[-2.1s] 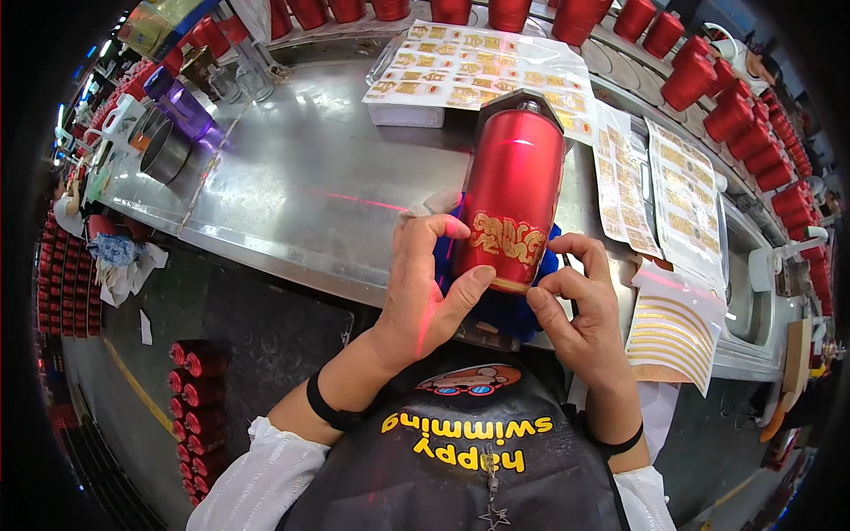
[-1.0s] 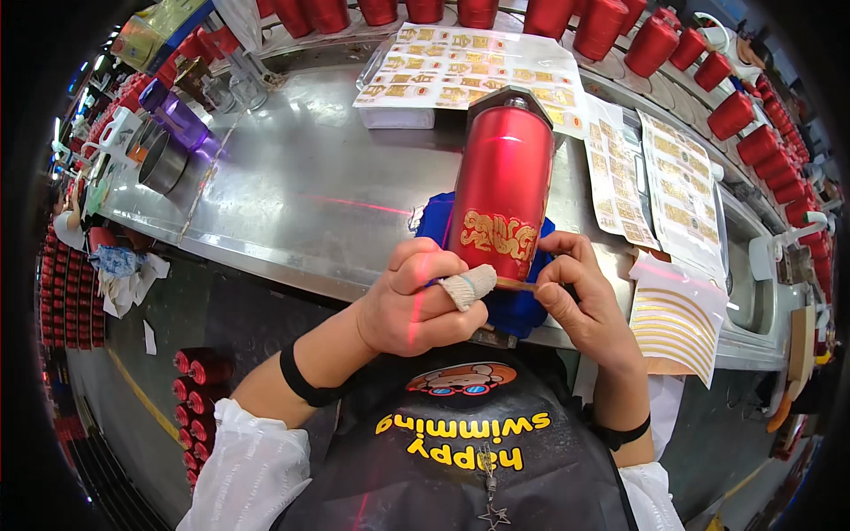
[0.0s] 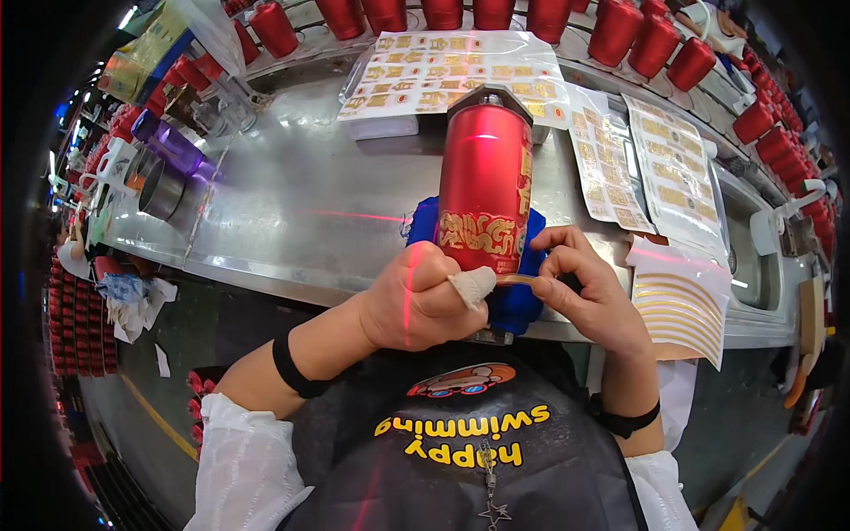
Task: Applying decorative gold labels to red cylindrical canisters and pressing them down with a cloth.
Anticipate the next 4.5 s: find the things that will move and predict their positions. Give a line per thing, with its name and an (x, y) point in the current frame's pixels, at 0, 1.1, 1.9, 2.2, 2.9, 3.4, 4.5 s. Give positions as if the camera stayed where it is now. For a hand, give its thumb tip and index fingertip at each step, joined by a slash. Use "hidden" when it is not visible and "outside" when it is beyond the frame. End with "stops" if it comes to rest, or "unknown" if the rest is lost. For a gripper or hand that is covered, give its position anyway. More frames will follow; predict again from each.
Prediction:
right hand: (533, 288)/(548, 287) (543, 289)/(559, 295) (546, 292)/(560, 296) (544, 290)/(562, 293) (554, 292)/(570, 298) (549, 291)/(565, 296) (539, 290)/(555, 293)

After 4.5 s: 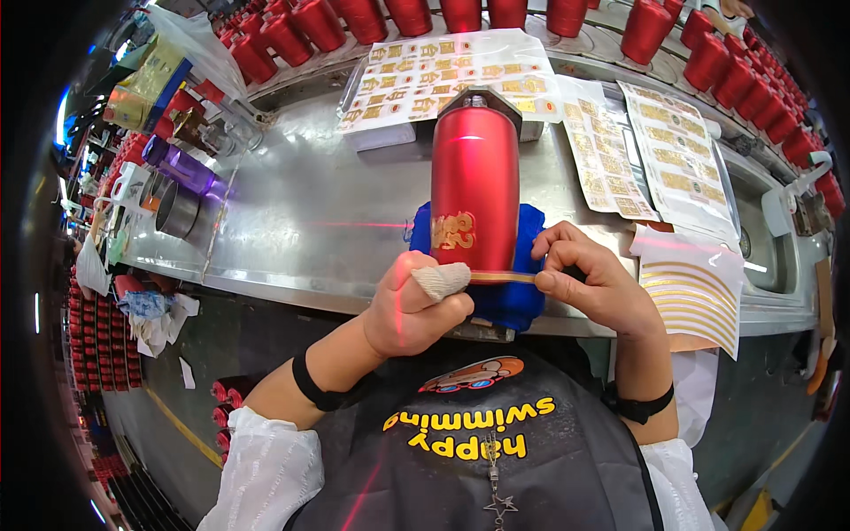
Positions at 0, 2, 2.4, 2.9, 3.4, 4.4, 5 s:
thin gold strip label: (497, 277) (486, 279) (486, 278) (471, 277) (467, 277) (483, 278) hidden
left hand: (450, 315)/(459, 309) (454, 314)/(466, 301) (453, 309)/(464, 308) (481, 274)/(456, 230) (487, 276)/(458, 228) (452, 310)/(469, 300) (465, 308)/(489, 295)
right hand: (538, 286)/(556, 288) (510, 280)/(525, 276) (513, 286)/(528, 278) (504, 287)/(521, 278) (504, 288)/(521, 277) (504, 287)/(520, 276) (523, 274)/(528, 255)

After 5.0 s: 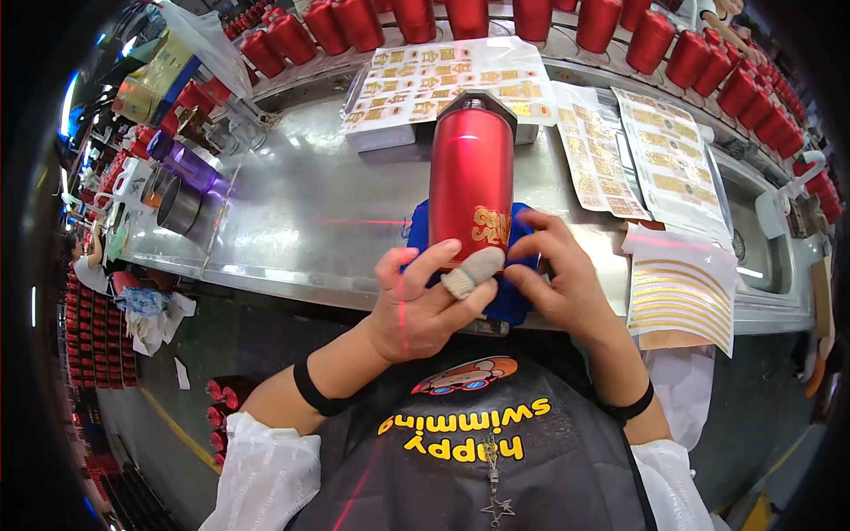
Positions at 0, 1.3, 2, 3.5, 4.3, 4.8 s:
thin gold strip label: hidden (468, 265) (466, 267) (465, 286) (464, 270) (469, 270)
dark green wiping pad: hidden (515, 266) (520, 270) hidden hidden (569, 190)
small square gold label: hidden hidden hidden hidden (480, 187) (501, 201)
left hand: (461, 300)/(484, 287) (473, 268)/(452, 192) (480, 271)/(443, 186) (468, 278)/(429, 204) (474, 206)/(469, 197) (470, 281)/(432, 186)
right hand: (517, 267)/(522, 249) (515, 247)/(519, 230) (523, 252)/(527, 232) (597, 95)/(597, 89) (493, 214)/(495, 198) (523, 191)/(530, 183)

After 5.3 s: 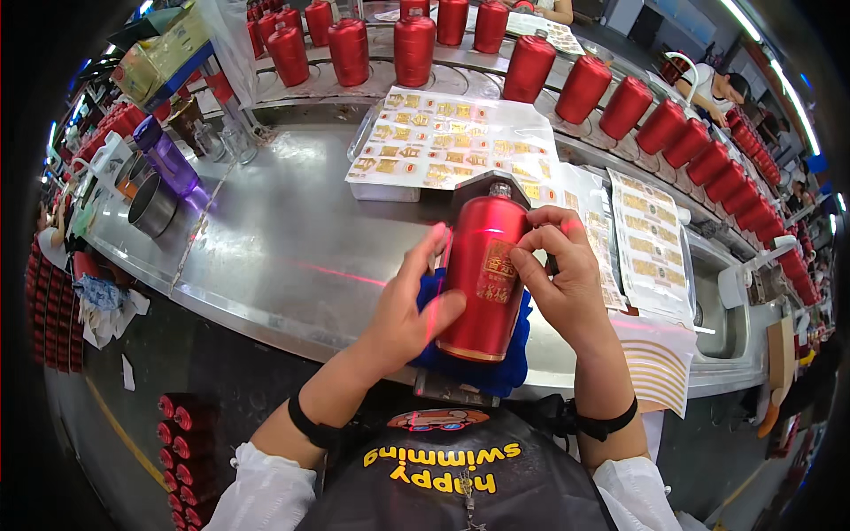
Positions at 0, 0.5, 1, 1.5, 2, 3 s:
dark green wiping pad: (564, 275) (550, 259) (543, 257) (541, 255) (541, 252) (533, 267)
left hand: (466, 302)/(437, 230) (495, 251)/(460, 203) (497, 254)/(458, 204) unknown
right hand: (515, 255)/(523, 252) (521, 248)/(530, 247) (508, 252)/(528, 249) (502, 252)/(526, 247) (512, 242)/(525, 245) (524, 285)/(530, 273)

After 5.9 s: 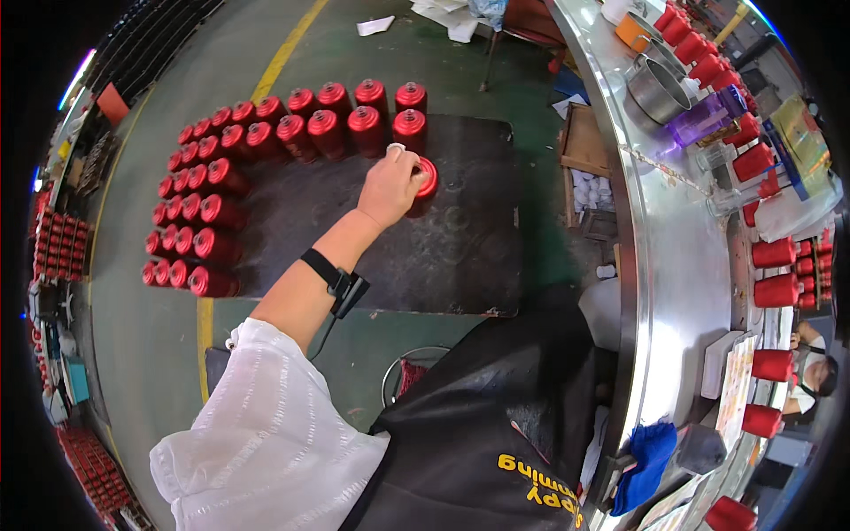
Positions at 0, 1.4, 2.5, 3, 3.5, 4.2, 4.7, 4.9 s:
red canister: hidden (704, 508) (680, 462) (670, 467) (666, 460) (672, 465) stops
dark green wiping pad: hidden outside (668, 481) hidden hidden hidden hidden hidden
left hand: (425, 176)/(415, 167) (656, 326)/(684, 291) (632, 486)/(695, 449) (622, 485)/(674, 444) (620, 478)/(673, 439) (621, 483)/(677, 443) stops
right hand: (752, 516)/(757, 515) outside/(728, 530) (708, 472)/(703, 450) (709, 450)/(702, 459) (681, 494)/(679, 495) (688, 518)/(687, 524) outside (695, 522)/(699, 526)

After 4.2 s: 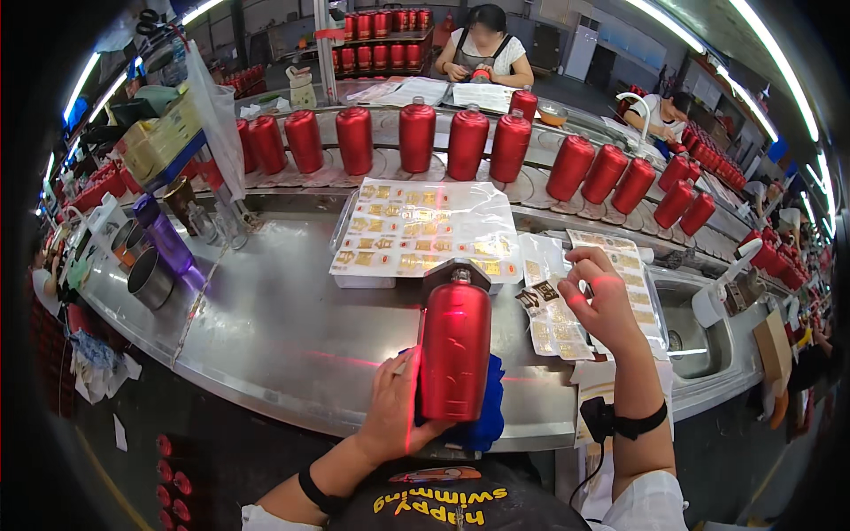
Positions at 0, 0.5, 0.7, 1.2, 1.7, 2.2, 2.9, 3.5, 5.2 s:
long gold label with large characters: (538, 296) (528, 343) (499, 345) (467, 338) (460, 334) stops
left hand: (457, 424)/(419, 352) (456, 420)/(421, 347) (454, 419)/(419, 345) (458, 371)/(415, 301) (462, 352)/(419, 292) (461, 346)/(422, 293) (460, 348)/(422, 294) (444, 300)/(436, 280) (445, 291)/(443, 284)
right hand: (562, 288)/(574, 285) (556, 334)/(567, 324) (525, 335)/(537, 325) (471, 302)/(483, 298) (465, 298)/(475, 293) (465, 298)/(476, 295) (463, 299)/(476, 294) (476, 331)/(478, 296) (467, 337)/(472, 299)

